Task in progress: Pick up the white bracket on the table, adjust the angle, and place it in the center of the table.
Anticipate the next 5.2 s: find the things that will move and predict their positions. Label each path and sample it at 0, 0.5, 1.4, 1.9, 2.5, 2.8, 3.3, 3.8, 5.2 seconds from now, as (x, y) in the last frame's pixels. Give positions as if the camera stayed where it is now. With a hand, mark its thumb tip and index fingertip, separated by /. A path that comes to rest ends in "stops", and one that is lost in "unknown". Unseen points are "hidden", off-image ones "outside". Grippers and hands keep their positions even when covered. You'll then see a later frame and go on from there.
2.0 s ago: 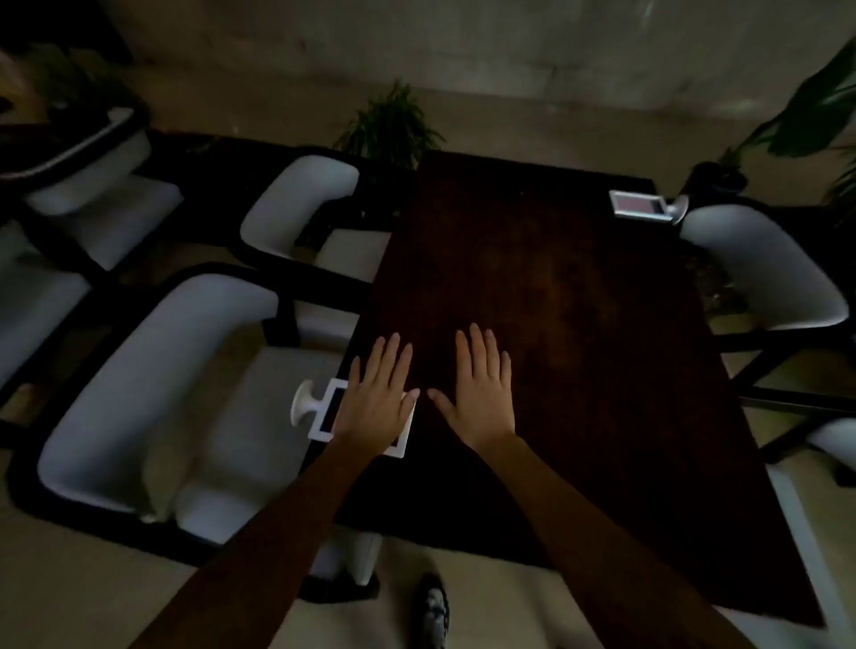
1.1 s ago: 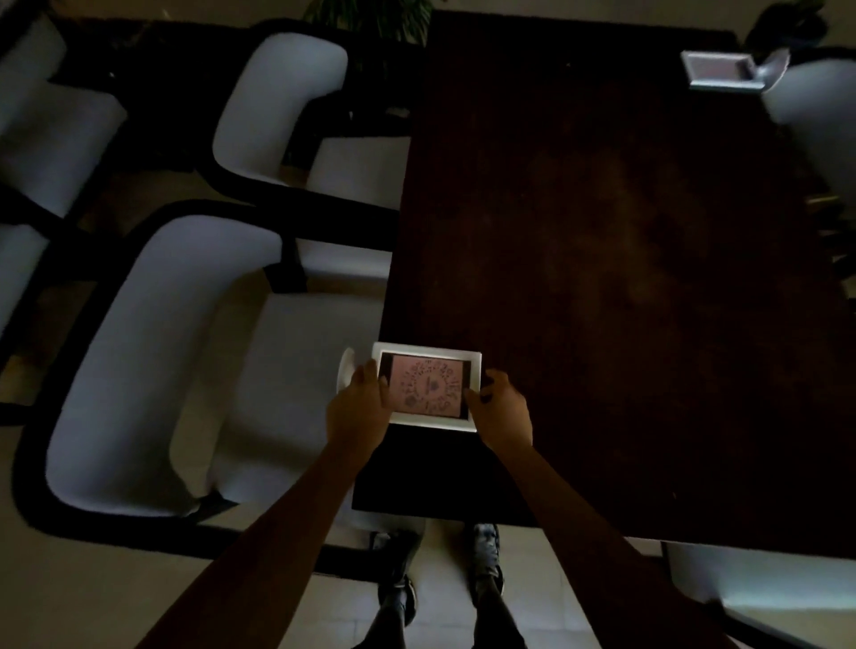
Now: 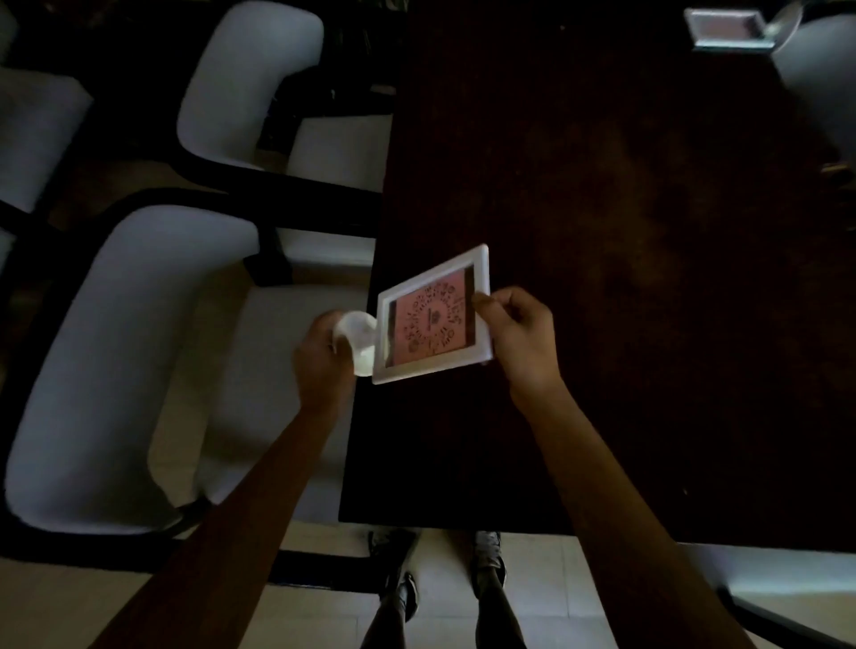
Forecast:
white sign stand with pink card: (421, 321) (458, 333) (440, 340) (447, 337) (517, 340) (552, 342) (609, 342) (651, 341) (665, 343)
left hand: (350, 331)/(342, 317) (427, 379)/(427, 340) (425, 412)/(423, 365) (447, 376)/(437, 355) (506, 388)/(498, 361) (536, 386)/(530, 357) (586, 384)/(580, 354) (612, 388)/(609, 355) (627, 397)/(616, 352)
right hand: (477, 293)/(477, 311) (461, 301)/(470, 319) (483, 306)/(469, 325) (452, 382)/(456, 341) (508, 391)/(518, 346) (539, 393)/(547, 347) (582, 397)/(602, 345) (614, 397)/(657, 342) (640, 382)/(666, 348)

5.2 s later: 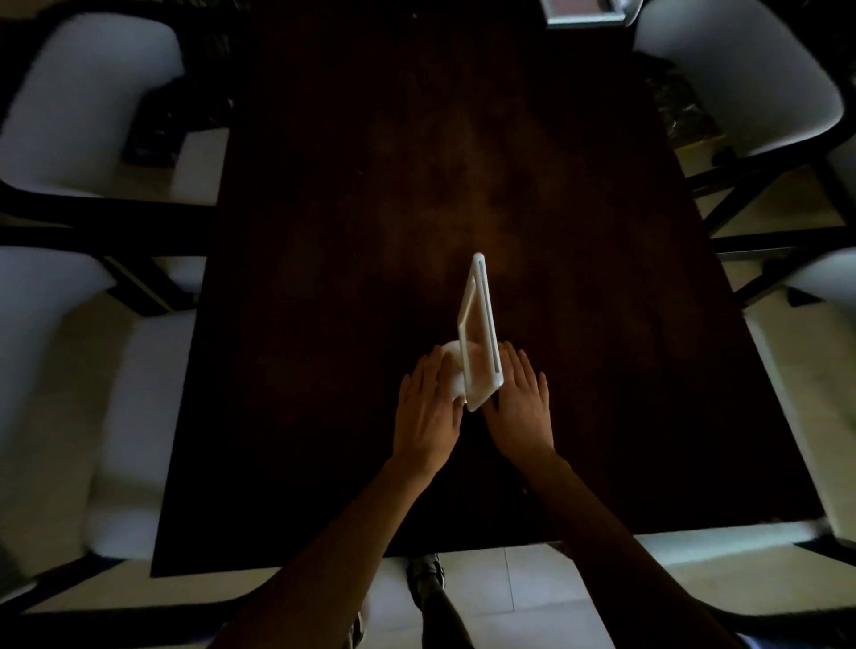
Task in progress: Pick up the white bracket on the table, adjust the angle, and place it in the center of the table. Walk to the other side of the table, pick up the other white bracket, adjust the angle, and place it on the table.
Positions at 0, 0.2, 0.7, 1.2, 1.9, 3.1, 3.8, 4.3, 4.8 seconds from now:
left hand: (465, 398)/(451, 353) (459, 410)/(443, 371) (532, 543)/(518, 478) outside outside outside outside outside outside
right hand: (476, 381)/(503, 341) (485, 386)/(519, 344) (569, 514)/(630, 464) outside outside outside outside outside outside

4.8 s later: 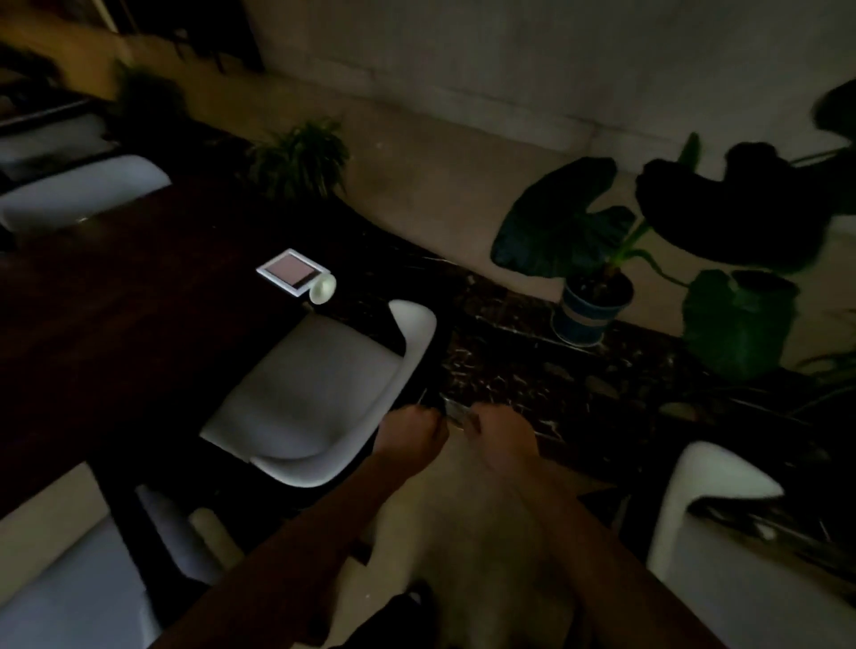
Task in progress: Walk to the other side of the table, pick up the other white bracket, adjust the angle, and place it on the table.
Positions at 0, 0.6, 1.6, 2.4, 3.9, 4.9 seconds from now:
white sign stand with pink card: (297, 274) (297, 274) (299, 267) (283, 244) (278, 245) (231, 216)
left hand: (441, 417)/(426, 433) (381, 299)/(379, 314) (296, 280)/(286, 285) (274, 267)/(267, 266) (299, 278)/(280, 271) (260, 251)/(237, 245)
right hand: (464, 413)/(466, 417) (399, 299)/(408, 306) (320, 266)/(321, 255) (305, 248)/(308, 243) (303, 280)/(297, 264) (259, 253)/(252, 240)

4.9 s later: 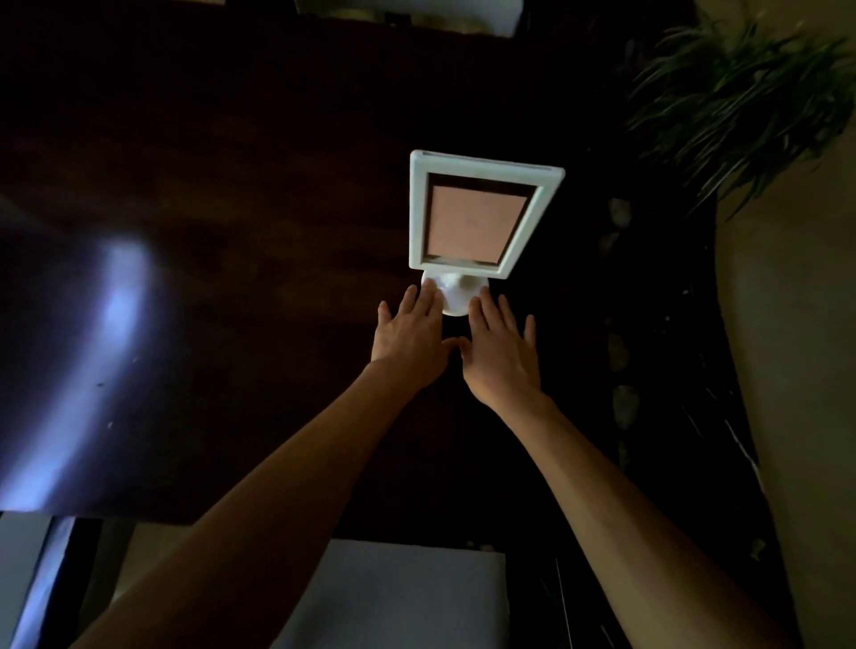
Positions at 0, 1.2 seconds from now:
white sign stand with pink card: (472, 234) (468, 158)
left hand: (458, 337)/(438, 283) (416, 282)/(409, 237)
right hand: (455, 334)/(473, 292) (457, 301)/(472, 244)

